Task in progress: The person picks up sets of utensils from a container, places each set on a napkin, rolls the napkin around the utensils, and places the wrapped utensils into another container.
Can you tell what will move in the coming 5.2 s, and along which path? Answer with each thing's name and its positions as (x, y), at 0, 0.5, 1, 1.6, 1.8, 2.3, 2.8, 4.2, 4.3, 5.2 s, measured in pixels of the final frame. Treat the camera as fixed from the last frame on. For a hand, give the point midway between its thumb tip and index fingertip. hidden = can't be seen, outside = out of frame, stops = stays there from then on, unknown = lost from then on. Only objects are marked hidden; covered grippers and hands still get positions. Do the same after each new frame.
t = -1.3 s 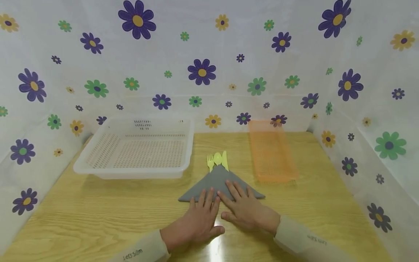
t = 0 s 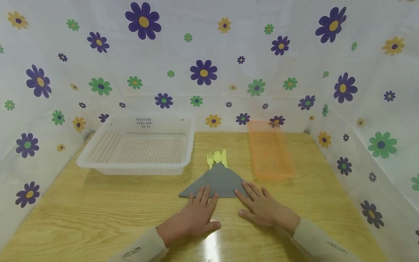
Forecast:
left hand: (213, 203) (209, 203) (209, 204) (208, 204) (208, 205) (206, 202) (209, 192) (211, 191) (211, 191) (213, 188)

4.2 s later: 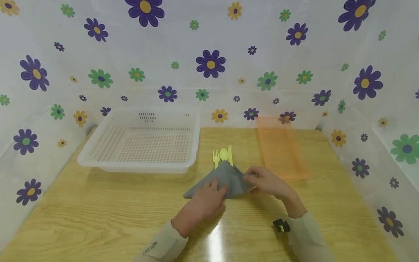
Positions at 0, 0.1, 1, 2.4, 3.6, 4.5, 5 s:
left hand: (217, 191) (217, 192) (220, 188) (213, 187) (206, 185) (210, 185) (220, 193)
right hand: (236, 176) (235, 177) (229, 184) (226, 183) (224, 187) (224, 178) (224, 179)

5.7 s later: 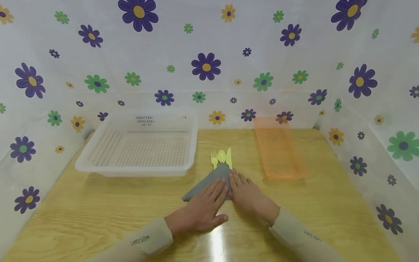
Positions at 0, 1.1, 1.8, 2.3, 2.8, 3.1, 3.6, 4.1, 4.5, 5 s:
left hand: (219, 197) (220, 198) (220, 198) (214, 193) (199, 190) (189, 193) (185, 193) (193, 182) (198, 181) (197, 188)

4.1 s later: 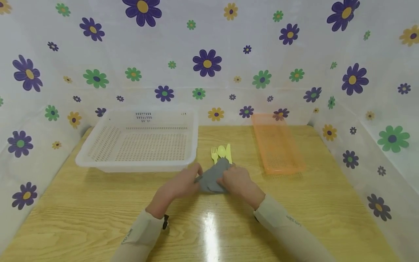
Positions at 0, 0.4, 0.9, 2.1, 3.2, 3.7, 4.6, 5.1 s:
gray napkin with yellow plastic utensils: (217, 173) (219, 172) (218, 172) (222, 168) (223, 169) stops
left hand: (194, 176) (200, 175) (199, 183) (214, 171) (214, 166) (218, 164) (224, 168) (223, 175)
right hand: (218, 180) (218, 179) (218, 180) (219, 179) (218, 175) (218, 175) (227, 171) (222, 176)

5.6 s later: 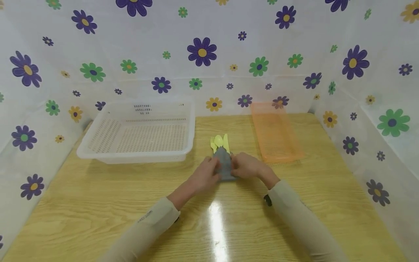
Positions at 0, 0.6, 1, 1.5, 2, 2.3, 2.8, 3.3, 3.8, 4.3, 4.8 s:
gray napkin with yellow plastic utensils: (223, 160) (224, 161) (224, 161) (225, 160) (225, 159) (225, 158) (226, 157) (223, 158) (224, 148) (222, 147) (219, 142)
left hand: (213, 169) (215, 168) (210, 165) (217, 165) (216, 165) (216, 164) (215, 165) (214, 162) (218, 153) (220, 151) (216, 145)
right hand: (227, 170) (229, 169) (227, 170) (228, 170) (228, 168) (225, 165) (224, 165) (221, 162) (223, 154) stops

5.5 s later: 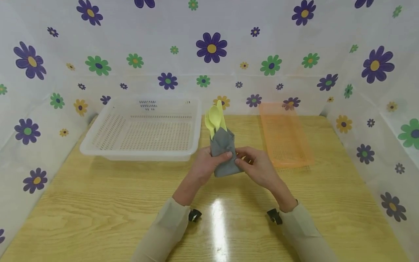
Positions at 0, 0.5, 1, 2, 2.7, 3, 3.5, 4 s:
gray napkin with yellow plastic utensils: (223, 146) (223, 145) (215, 138) (220, 141) (226, 144) stops
left hand: (223, 150) (223, 149) (216, 142) (222, 146) (225, 151) (225, 152) (221, 144) (220, 144)
right hand: (227, 155) (230, 160) (240, 147) (219, 155) stops

